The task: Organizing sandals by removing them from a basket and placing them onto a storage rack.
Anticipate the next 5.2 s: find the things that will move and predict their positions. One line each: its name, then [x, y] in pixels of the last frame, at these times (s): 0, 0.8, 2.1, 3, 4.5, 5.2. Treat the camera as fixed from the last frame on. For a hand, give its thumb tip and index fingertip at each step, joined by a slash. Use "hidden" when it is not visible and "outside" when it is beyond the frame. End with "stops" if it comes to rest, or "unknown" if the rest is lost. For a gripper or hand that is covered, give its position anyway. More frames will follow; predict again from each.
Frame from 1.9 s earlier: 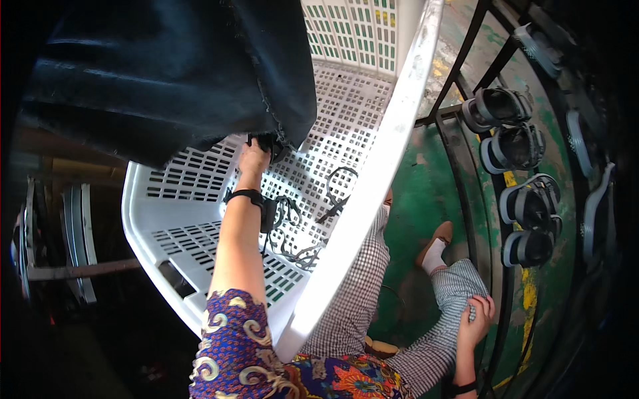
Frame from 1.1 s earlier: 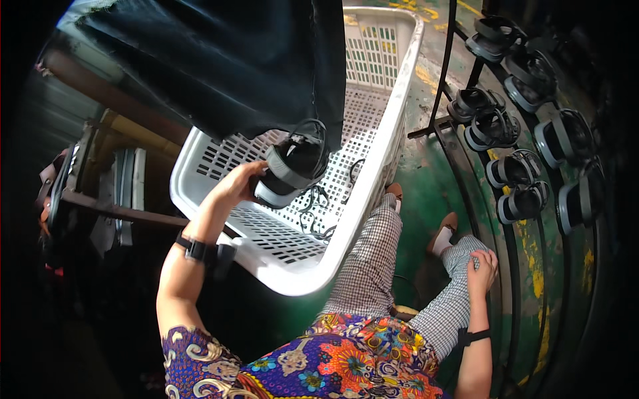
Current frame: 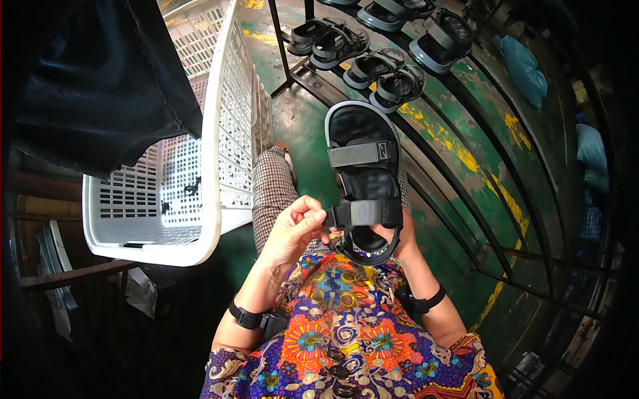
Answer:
black sandal with grey straps: [365, 182] [349, 182] [393, 167] [349, 155] [347, 101] [347, 101]
left hand: [322, 213]/[320, 213] [310, 199]/[311, 190] [300, 217]/[303, 214] [285, 208]/[288, 199] [279, 207]/[283, 200] [282, 204]/[286, 199]
right hand: [370, 225]/[375, 199] [385, 220]/[390, 193] [402, 195]/[368, 184] [352, 170]/[352, 171] [339, 183]/[342, 177] [328, 201]/[327, 192]

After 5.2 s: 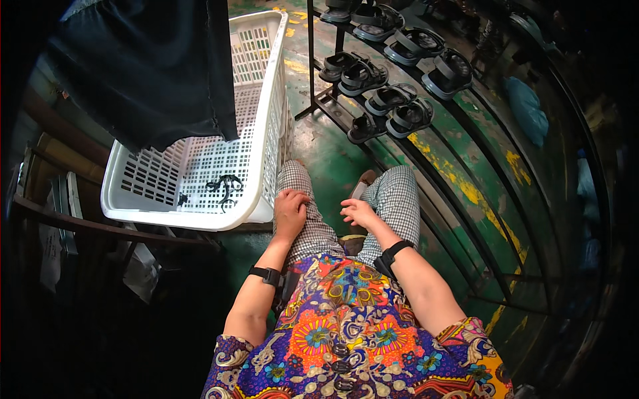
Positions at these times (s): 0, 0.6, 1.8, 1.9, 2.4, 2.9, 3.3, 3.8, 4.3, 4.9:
right hand: [342, 211]/[341, 204] [346, 223]/[344, 216] [340, 221]/[336, 216] [339, 221]/[335, 217] [328, 224]/[324, 219] [326, 223]/[321, 219] [329, 224]/[324, 220] stops

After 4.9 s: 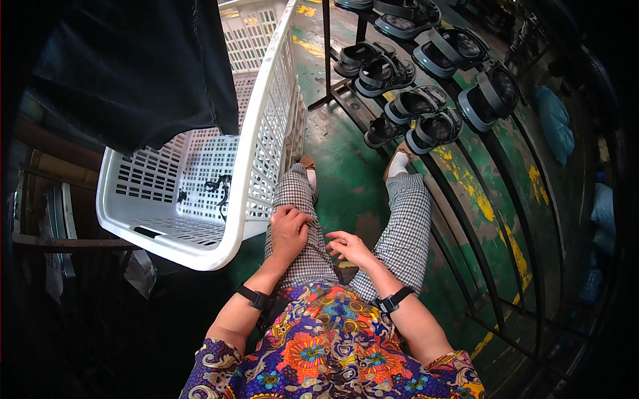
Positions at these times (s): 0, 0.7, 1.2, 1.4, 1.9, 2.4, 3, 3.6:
black sandal with grey straps: hidden [212, 138] [212, 138] [212, 138] [216, 138] [182, 163] [369, 279] [359, 293]
left hand: [304, 224]/[308, 221] [316, 264]/[326, 256] [185, 147]/[190, 146] [194, 165]/[194, 155] [204, 147]/[198, 153] [142, 222]/[142, 198] [321, 281]/[326, 259] [319, 285]/[328, 277]
right hand: [332, 244]/[327, 236] [337, 243]/[333, 236] [335, 245]/[332, 241] [337, 248]/[333, 245] [340, 244]/[336, 240] [376, 204]/[369, 185] [387, 284]/[389, 274] [427, 230]/[426, 225]

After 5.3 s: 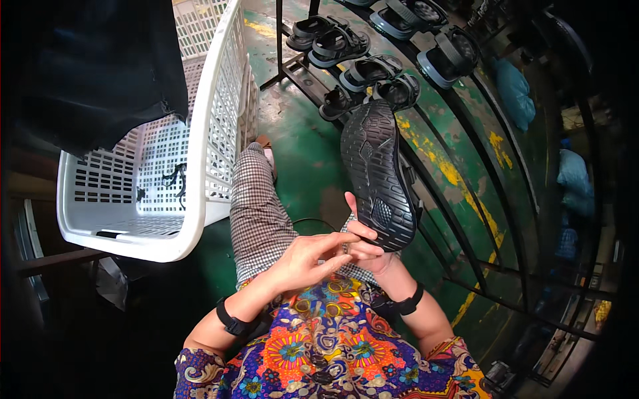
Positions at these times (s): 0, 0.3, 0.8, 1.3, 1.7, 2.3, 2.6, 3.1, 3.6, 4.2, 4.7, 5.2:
black sandal with grey straps: [379, 176] [383, 177] [381, 171] [402, 137] hidden hidden hidden hidden hidden hidden hidden hidden
left hand: [347, 258]/[356, 236] [345, 261]/[354, 244] [344, 258]/[353, 242] [364, 222]/[343, 177] unknown
right hand: [378, 210]/[347, 196] [383, 218]/[351, 205] [376, 221]/[350, 202] [369, 194]/[383, 177] [386, 175]/[388, 154] [367, 188]/[368, 181] [374, 187]/[374, 185] [372, 189]/[372, 185] [379, 169]/[380, 163] stops

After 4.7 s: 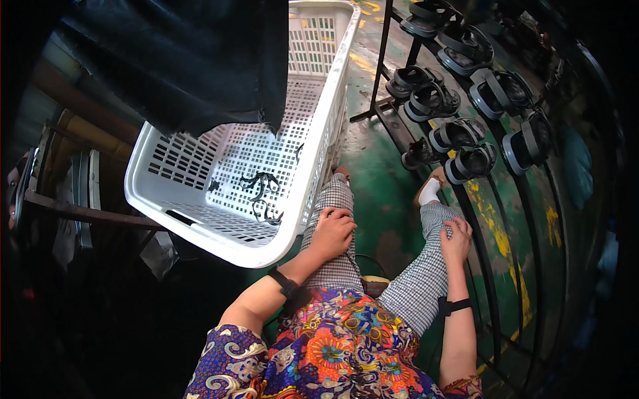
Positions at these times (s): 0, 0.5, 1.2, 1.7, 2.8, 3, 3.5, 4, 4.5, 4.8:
black sandal with grey straps: hidden hidden hidden hidden hidden [247, 113] [233, 136] [255, 150] [228, 126] [370, 199]
right hand: [444, 231]/[447, 226] [445, 231]/[448, 226] [445, 231]/[448, 226] [445, 231]/[448, 225] [447, 233]/[450, 228] [445, 233]/[447, 227] [455, 238]/[457, 232] [453, 233]/[454, 227] [438, 231]/[439, 222] [393, 269]/[385, 223]

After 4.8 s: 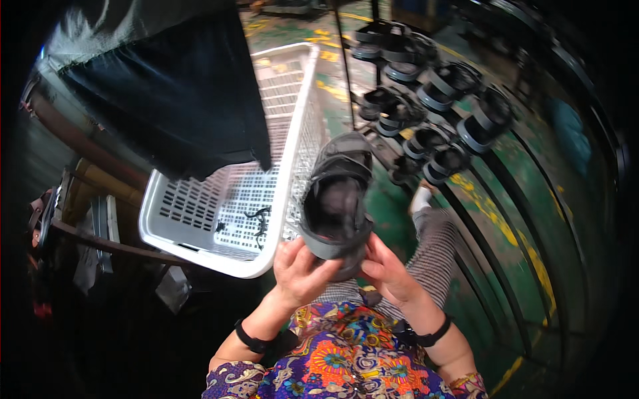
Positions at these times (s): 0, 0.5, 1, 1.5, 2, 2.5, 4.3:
black sandal with grey straps: [337, 204] [442, 239] [395, 248] [392, 250] [442, 254] [473, 250] [466, 256]
left hand: [324, 264]/[335, 252] [376, 282]/[388, 269] [377, 275]/[376, 251] [375, 283]/[366, 248] [250, 210]/[258, 195] [278, 227]/[278, 227] [296, 244]/[290, 246]
right hand: [366, 260]/[359, 225] [428, 282]/[430, 261] [404, 285]/[419, 257] [397, 291]/[411, 262] [443, 282]/[443, 270] [469, 282]/[468, 271] [465, 290]/[467, 277]

